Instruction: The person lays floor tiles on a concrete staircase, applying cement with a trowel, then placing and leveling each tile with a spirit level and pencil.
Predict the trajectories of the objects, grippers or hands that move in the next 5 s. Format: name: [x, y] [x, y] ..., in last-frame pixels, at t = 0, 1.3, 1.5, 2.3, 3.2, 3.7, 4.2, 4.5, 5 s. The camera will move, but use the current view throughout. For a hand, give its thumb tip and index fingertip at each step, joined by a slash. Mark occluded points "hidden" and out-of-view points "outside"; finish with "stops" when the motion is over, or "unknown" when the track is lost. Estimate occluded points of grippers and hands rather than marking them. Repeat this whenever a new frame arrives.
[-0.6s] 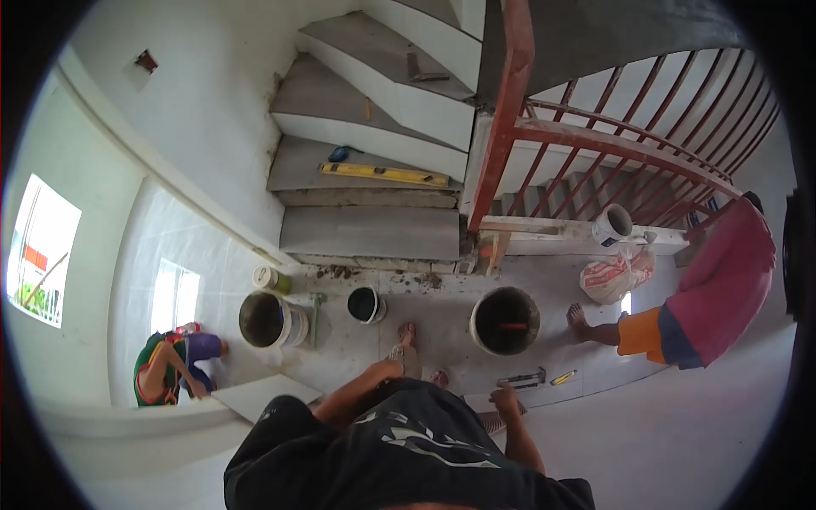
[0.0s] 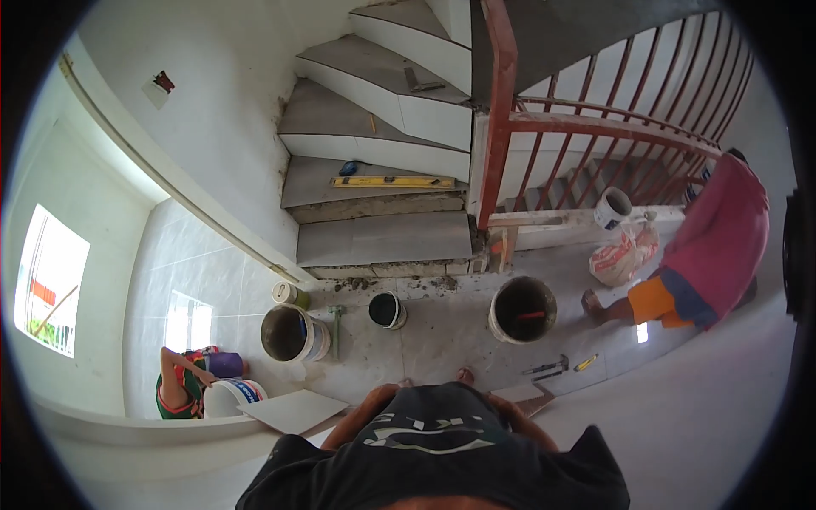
left hand: [400, 404]/[403, 397] [336, 399]/[340, 392] unknown
right hand: [479, 403]/[473, 396] [427, 379]/[424, 376] [429, 382]/[425, 378] [428, 378]/[421, 375] [426, 382]/[421, 381] [419, 377]/[416, 376] [418, 379]/[417, 378] [435, 376]/[430, 376] [425, 382]/[423, 380]

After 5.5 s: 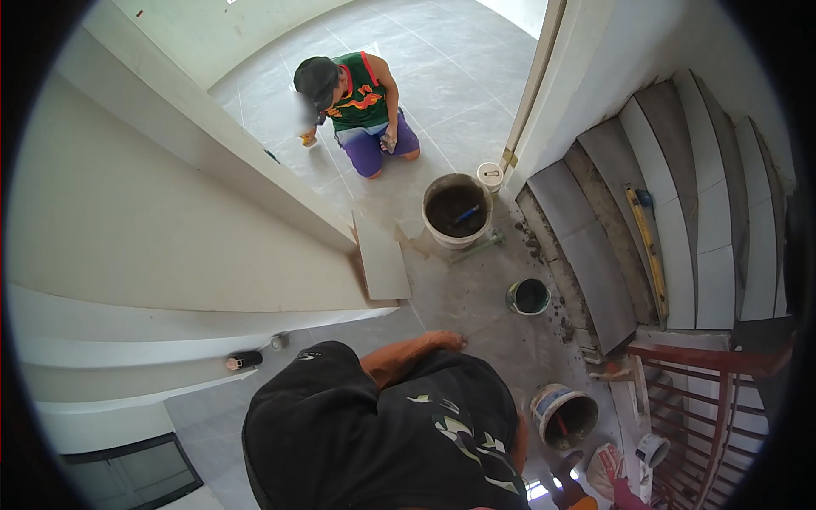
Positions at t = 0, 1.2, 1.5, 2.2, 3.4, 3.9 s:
left hand: [466, 348]/[465, 347] [450, 350]/[439, 345] [460, 311]/[429, 317] [434, 302]/[412, 301] stops
right hand: [515, 416]/[512, 409] [510, 359]/[523, 357] [502, 336]/[524, 327] [483, 313]/[507, 298] [480, 282]/[495, 272] [481, 283]/[495, 270]

